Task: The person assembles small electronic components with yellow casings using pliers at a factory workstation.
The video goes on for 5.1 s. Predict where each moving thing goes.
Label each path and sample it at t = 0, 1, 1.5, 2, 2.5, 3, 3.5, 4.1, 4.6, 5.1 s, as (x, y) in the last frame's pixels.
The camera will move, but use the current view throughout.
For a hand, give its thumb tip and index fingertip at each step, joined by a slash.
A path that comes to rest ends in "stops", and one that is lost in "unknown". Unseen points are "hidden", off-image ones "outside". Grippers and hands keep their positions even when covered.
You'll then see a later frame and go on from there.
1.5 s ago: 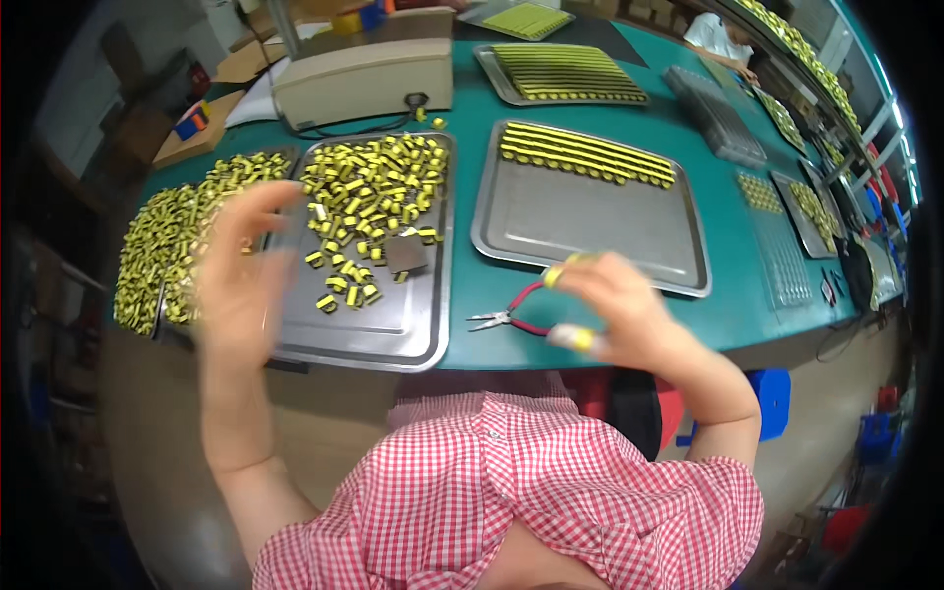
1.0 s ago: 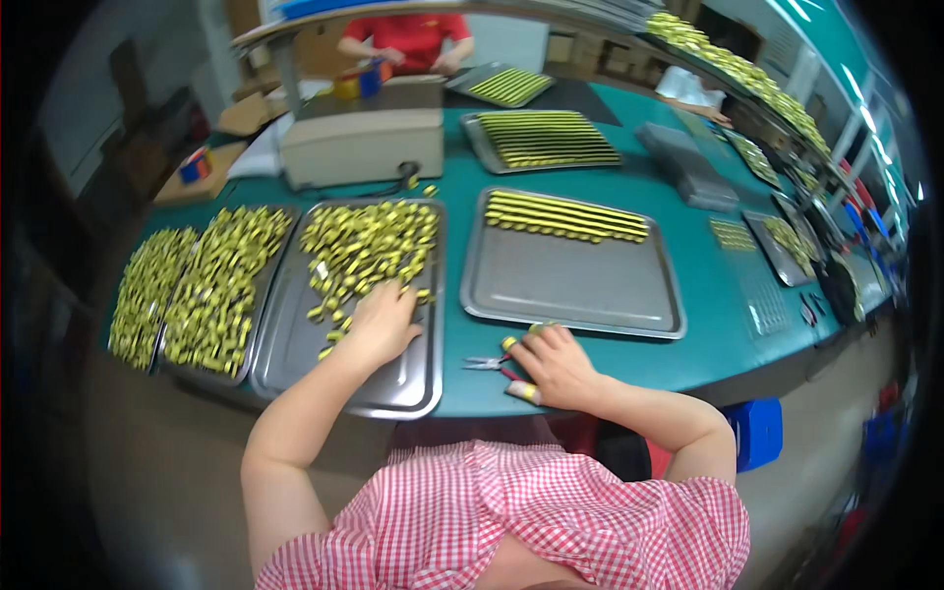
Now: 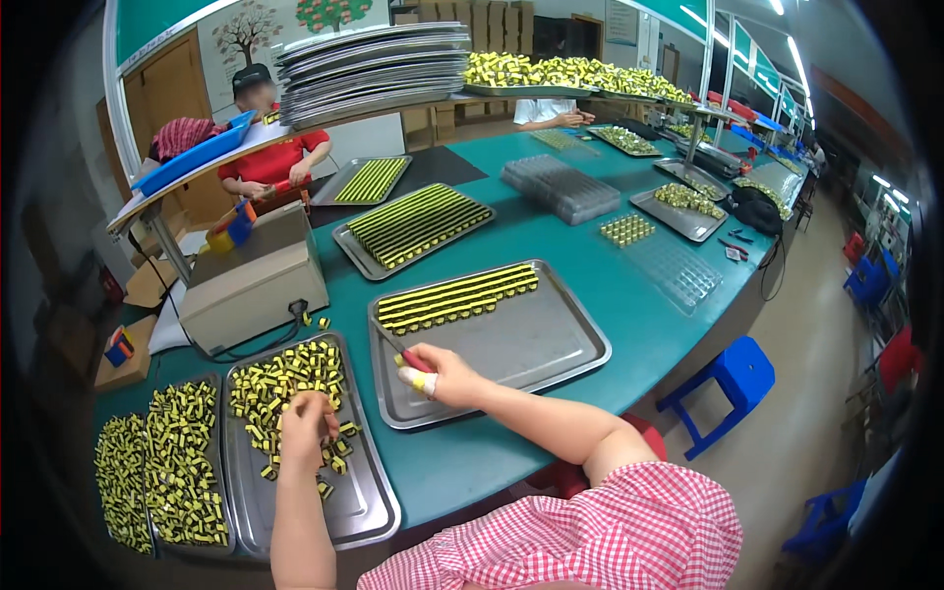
red-handled needle-nose pliers: (404, 351) (425, 367) (432, 356) (436, 380) (432, 375) (435, 374) (447, 361) (456, 378) (453, 387) (454, 386)
small yellow and black component: hidden hidden (383, 397) (403, 409) (401, 407) (402, 407) (375, 400) (360, 396) stops
left hand: (313, 389)/(322, 396) (357, 432)/(346, 421) (384, 406)/(381, 385) (399, 422)/(390, 398) (404, 425)/(394, 399) (403, 422)/(390, 396) (383, 408)/(373, 393) (376, 404)/(359, 385) stops
right hand: (401, 372)/(404, 359) (418, 394)/(413, 370) (410, 392)/(407, 370) (409, 413)/(404, 394) (409, 407)/(399, 403) (414, 400)/(400, 406) (417, 388)/(413, 387) (437, 390)/(430, 366) (430, 405)/(425, 373) (430, 406)/(426, 375)

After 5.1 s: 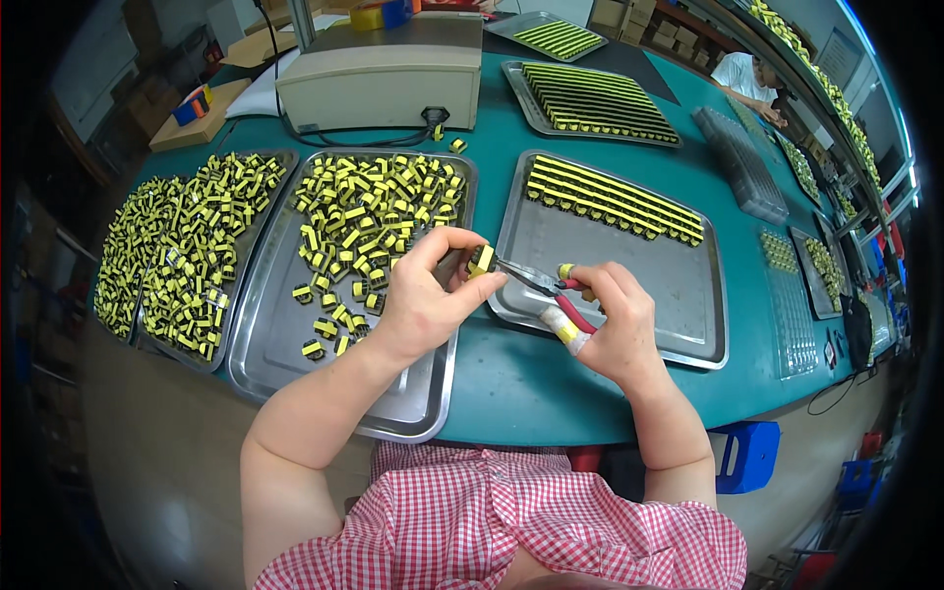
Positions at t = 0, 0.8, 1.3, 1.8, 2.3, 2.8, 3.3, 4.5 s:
right hand: (553, 312)/(574, 276) (559, 308)/(580, 279) (551, 313)/(571, 276) (556, 310)/(575, 282) (558, 311)/(578, 282) (545, 311)/(565, 282) (544, 314)/(562, 290) (530, 319)/(546, 291)

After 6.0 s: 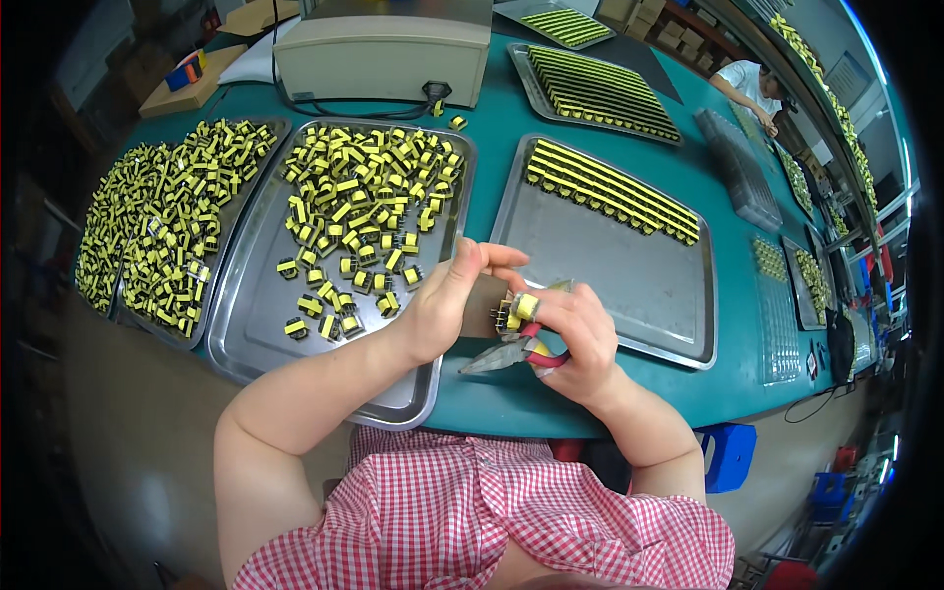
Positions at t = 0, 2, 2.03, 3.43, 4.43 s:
red-handled needle-nose pliers: (516, 351) (513, 367) (513, 367) (499, 363) (641, 277)
brown square block: (481, 307) (501, 311) (501, 311) (495, 321) (438, 265)
small yellow and black component: (509, 314) (507, 329) (507, 329) (501, 332) (629, 263)
left hand: (463, 237)/(520, 260) (488, 274)/(545, 266) (486, 273)/(543, 266) (485, 266)/(546, 280) (449, 212)/(478, 235)
right hand: (527, 326)/(532, 306) (520, 346)/(529, 316) (521, 345)/(529, 316) (518, 345)/(524, 321) (618, 277)/(636, 247)

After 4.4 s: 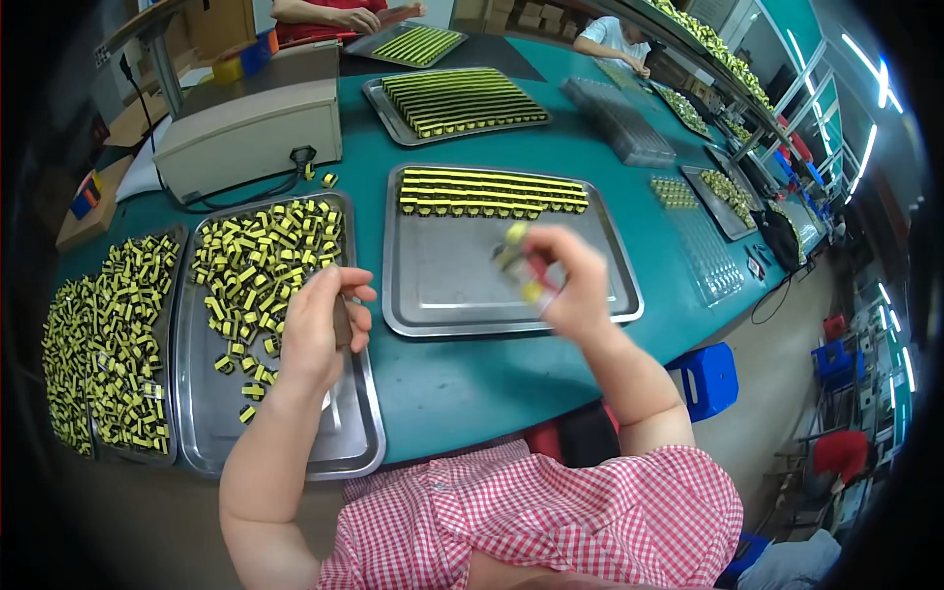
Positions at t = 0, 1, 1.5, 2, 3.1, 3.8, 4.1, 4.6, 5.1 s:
red-handled needle-nose pliers: (528, 265) (556, 210) (543, 206) (556, 175) (447, 290) (451, 283) (458, 286) (452, 305) (449, 308)
brown square block: (342, 320) (363, 339) (362, 337) hidden (383, 335) (370, 319) (364, 315) (355, 315) (354, 315)
small yellow and black component: (509, 258) (547, 217) hidden hidden (547, 216) stops
small yellow and black component: hidden hidden hidden hidden (424, 321) (400, 309) (390, 298) (379, 298) (379, 297)
left hand: (335, 271)/(368, 282) (366, 283)/(386, 290) (368, 286)/(387, 290) (337, 293)/(334, 282) (421, 341)/(417, 309) (407, 325)/(394, 300) (399, 317)/(387, 282) (396, 309)/(378, 287) (389, 311)/(372, 289)
right hand: (507, 273)/(513, 241) (557, 223)/(566, 208) (551, 218)/(556, 203) (559, 181)/(545, 182) (433, 338)/(430, 299) (443, 315)/(441, 290) (451, 310)/(465, 273) (456, 319)/(464, 288) (456, 325)/(463, 289)

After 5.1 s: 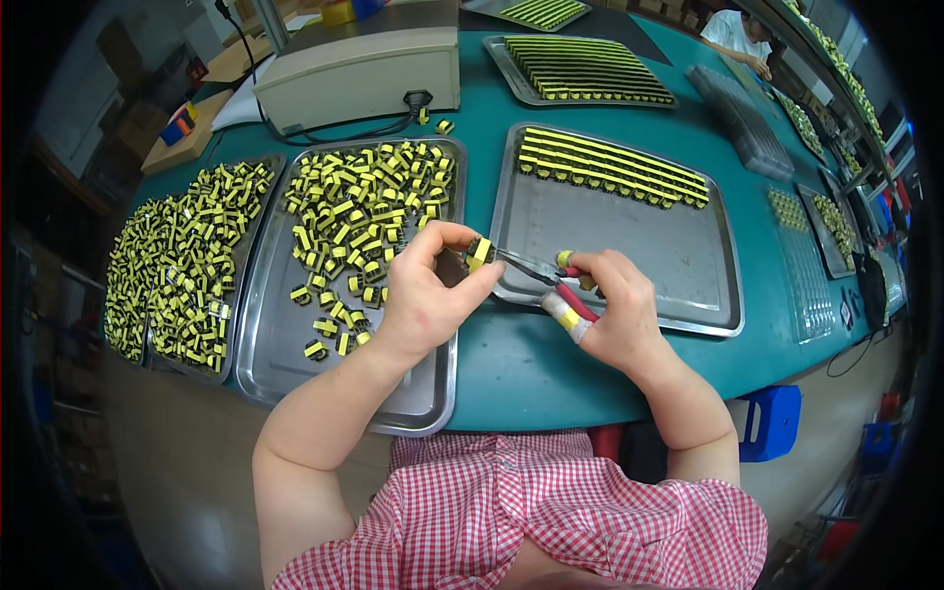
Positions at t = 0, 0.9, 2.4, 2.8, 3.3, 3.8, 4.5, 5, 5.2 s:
brown square block: (450, 267) (460, 273) hidden hidden hidden hidden (483, 289) (457, 269) (455, 267)
small yellow and black component: (481, 254) (485, 259) (479, 249) (479, 250) (479, 251) (498, 264) (524, 287) (485, 257) (483, 257)
left hand: (488, 270)/(475, 244) (498, 274)/(476, 251) (490, 258)/(486, 244) (489, 256)/(487, 245) (486, 257)/(485, 247) (501, 272)/(500, 247) (521, 306)/(523, 273) (504, 274)/(475, 244) (503, 272)/(471, 247)
right hand: (556, 299)/(572, 262) (559, 301)/(577, 268) (546, 306)/(565, 273) (544, 308)/(564, 276) (544, 308)/(563, 277) (544, 294)/(534, 282) (548, 294)/(526, 295) (560, 302)/(575, 266) (560, 305)/(574, 269)

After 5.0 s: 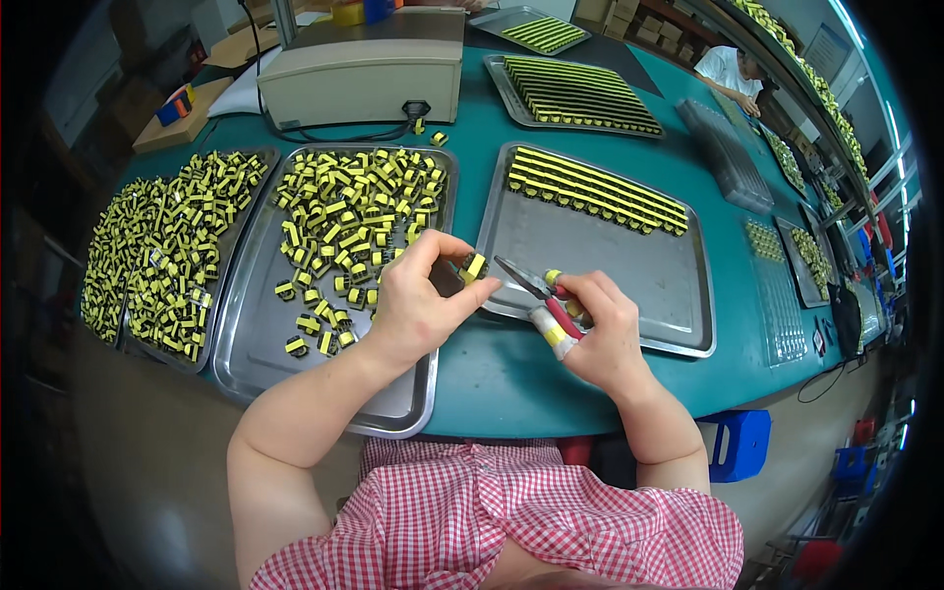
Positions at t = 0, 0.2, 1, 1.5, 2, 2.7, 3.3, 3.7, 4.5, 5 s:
red-handled needle-nose pliers: (544, 294) (540, 297) (539, 297) (543, 298) (543, 295) (537, 304) (535, 301) (529, 300) (546, 281) (534, 347)
brown square block: (445, 276) (444, 274) (447, 273) (448, 276) (448, 275) (446, 281) (446, 279) (449, 279) (479, 304) (480, 322)
small yellow and black component: (474, 267) (472, 267) (475, 268) (477, 269) (477, 268) (475, 271) (476, 270) (476, 271) (516, 299) (513, 326)
left hand: (490, 284)/(465, 254) (490, 282)/(461, 256) (493, 283)/(464, 257) (496, 286)/(465, 259) (495, 288)/(466, 260) (493, 291)/(462, 261) (499, 289)/(462, 264) (500, 286)/(464, 260) (519, 321)/(520, 283) (467, 254)/(503, 249)
right hand: (541, 315)/(559, 281) (541, 318)/(557, 284) (540, 319)/(553, 283) (544, 317)/(557, 287) (541, 318)/(555, 285) (533, 324)/(550, 296) (528, 324)/(547, 294) (519, 325)/(538, 299) (540, 309)/(508, 303) (526, 341)/(529, 310)

